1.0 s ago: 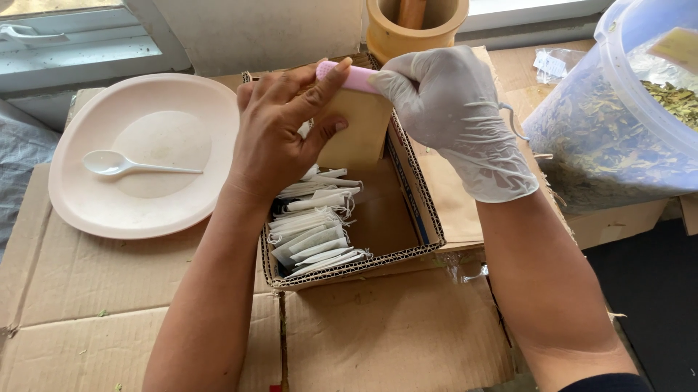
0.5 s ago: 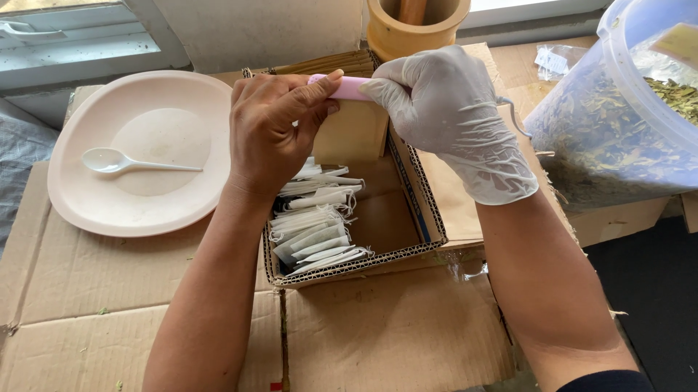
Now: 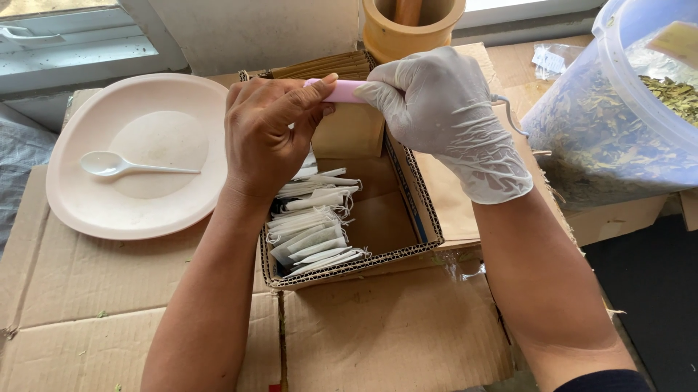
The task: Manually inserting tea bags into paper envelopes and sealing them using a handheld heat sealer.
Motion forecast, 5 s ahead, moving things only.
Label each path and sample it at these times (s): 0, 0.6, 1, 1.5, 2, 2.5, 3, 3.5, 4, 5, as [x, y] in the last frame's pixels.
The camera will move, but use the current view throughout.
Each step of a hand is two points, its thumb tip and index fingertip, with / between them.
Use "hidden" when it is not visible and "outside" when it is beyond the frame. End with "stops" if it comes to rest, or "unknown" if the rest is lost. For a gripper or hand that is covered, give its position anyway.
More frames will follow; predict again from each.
pink handheld heat sealer: [348, 91] [356, 70] stops
left hand: [328, 101]/[331, 81] [335, 112]/[332, 64] [338, 120]/[334, 64] [349, 134]/[336, 61] stops
right hand: [350, 83]/[401, 110] [375, 63]/[412, 97] [380, 65]/[410, 96] [379, 64]/[412, 93] [380, 63]/[414, 95] [377, 63]/[410, 95] [377, 64]/[405, 99] [375, 62]/[414, 99] stops

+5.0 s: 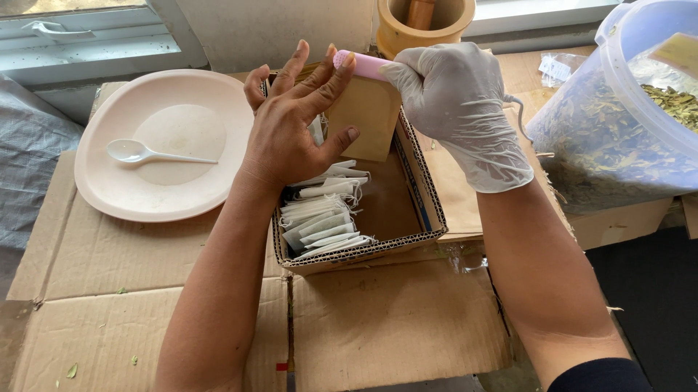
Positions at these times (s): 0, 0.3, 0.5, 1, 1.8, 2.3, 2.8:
pink handheld heat sealer: [373, 68] [372, 68] [371, 68] [372, 68] [370, 92] [400, 67] [479, 91]
brown paper envelope: [364, 118] [363, 118] [362, 118] [361, 118] [378, 106] stops
left hand: [357, 128]/[350, 60] [357, 128]/[349, 59] [356, 129]/[348, 59] [357, 127]/[350, 62] [345, 121]/[312, 44] [343, 101]/[329, 32] [509, 135]/[476, 66]
right hand: [389, 61]/[423, 94] [389, 62]/[420, 94] [389, 62]/[420, 94] [388, 63]/[420, 94] [370, 93]/[396, 97] [407, 92]/[415, 52] [479, 105]/[487, 83]

